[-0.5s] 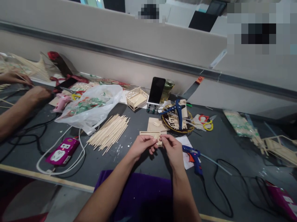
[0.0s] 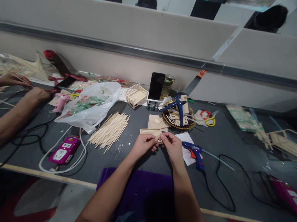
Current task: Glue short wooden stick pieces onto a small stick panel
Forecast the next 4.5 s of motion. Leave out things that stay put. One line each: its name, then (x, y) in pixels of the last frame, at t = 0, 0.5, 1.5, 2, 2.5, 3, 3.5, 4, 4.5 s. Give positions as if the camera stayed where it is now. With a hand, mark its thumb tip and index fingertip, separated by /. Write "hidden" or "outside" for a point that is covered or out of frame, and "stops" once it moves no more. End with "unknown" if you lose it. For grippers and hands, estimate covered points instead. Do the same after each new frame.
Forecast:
short wooden stick piece: (158, 137) (158, 137) (158, 137) (155, 134) (153, 134) (156, 133) (163, 146) (160, 145) (160, 145)
left hand: (161, 139)/(159, 143) (161, 140)/(160, 144) (156, 139)/(158, 143) (155, 133)/(154, 131) (154, 132)/(154, 129) (154, 134)/(154, 133) (164, 148)/(166, 148) (161, 147)/(163, 149) (160, 148)/(163, 150)
right hand: (161, 135)/(160, 136) (161, 134)/(160, 137) (161, 135)/(159, 134) (159, 135)/(158, 134) (155, 137)/(155, 135) (160, 137)/(159, 133) (169, 149)/(163, 144) (165, 151)/(158, 145) (164, 150)/(159, 145)

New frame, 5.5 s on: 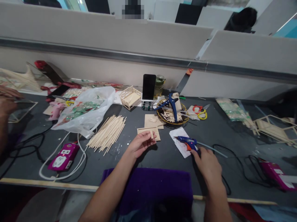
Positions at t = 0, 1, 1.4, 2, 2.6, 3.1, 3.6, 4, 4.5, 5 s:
blue hot glue gun with orange trigger: (190, 143) (194, 138) (176, 137) (167, 139) stops
right hand: (192, 149)/(195, 148) (191, 146)/(195, 143) (172, 146)/(173, 138) (166, 147)/(165, 142) stops

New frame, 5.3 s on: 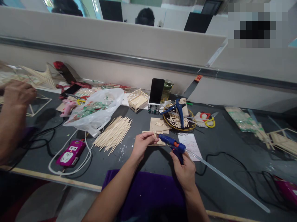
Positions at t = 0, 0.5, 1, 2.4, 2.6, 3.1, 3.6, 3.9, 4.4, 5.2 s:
blue hot glue gun with orange trigger: (174, 145) (175, 146) (175, 145) (200, 149) stops
left hand: (158, 136)/(157, 134) (158, 135)/(156, 133) (158, 136)/(158, 134) (158, 138)/(156, 135) (159, 138)/(156, 137) (157, 136)/(157, 134) (156, 134)/(156, 134) (156, 135)/(155, 133) (155, 135)/(154, 132) (153, 132)/(152, 132)
right hand: (173, 153)/(172, 150) (173, 153)/(172, 149) (173, 153)/(172, 149) (175, 136)/(170, 135) (163, 133)/(159, 132) (163, 134)/(160, 135) (161, 133)/(161, 136) (162, 133)/(162, 136) (163, 133)/(161, 133) (163, 133)/(162, 130)

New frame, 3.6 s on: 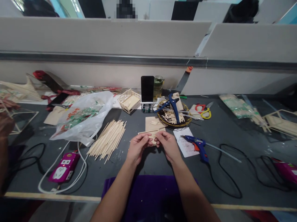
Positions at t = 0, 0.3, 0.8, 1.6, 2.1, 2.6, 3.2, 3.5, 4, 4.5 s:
right hand: (156, 133)/(156, 137) (156, 134)/(157, 136) (157, 134)/(156, 134) (157, 134)/(157, 130) (159, 134)/(159, 142) (157, 135)/(154, 133) stops

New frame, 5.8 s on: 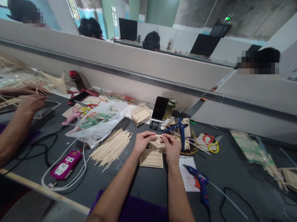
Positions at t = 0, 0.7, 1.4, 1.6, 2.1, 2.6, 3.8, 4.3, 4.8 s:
short wooden stick piece: (158, 136) (155, 136) (155, 137) (151, 132) (149, 132) (154, 136) (154, 137) (151, 136) (155, 151)
short wooden stick piece: hidden hidden hidden (164, 137) (161, 137) (156, 139) (158, 139) (176, 142) (171, 139)
left hand: (157, 136)/(156, 133) (153, 136)/(154, 134) (153, 137)/(152, 136) (149, 133)/(148, 132) (147, 132)/(147, 132) (151, 135)/(151, 135) (153, 136)/(151, 135) (151, 136)/(149, 134) (155, 151)/(156, 150)
right hand: (163, 135)/(162, 134) (160, 137)/(159, 136) (160, 138)/(159, 135) (165, 137)/(166, 136) (162, 138)/(162, 135) (158, 139)/(157, 140) (156, 139)/(157, 133) (180, 136)/(178, 138) (173, 136)/(173, 137)

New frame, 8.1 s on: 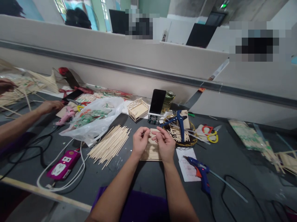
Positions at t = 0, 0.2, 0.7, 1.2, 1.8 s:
short wooden stick piece: (153, 131) (167, 131) (153, 133) (154, 134) (182, 139)
left hand: (150, 130)/(150, 133) (148, 128)/(147, 132) (153, 131)/(152, 133) (156, 135)/(156, 137) (146, 128)/(144, 124)
right hand: (158, 133)/(158, 127) (169, 131)/(169, 128) (155, 133)/(154, 135) (157, 135)/(153, 136) (182, 138)/(180, 139)

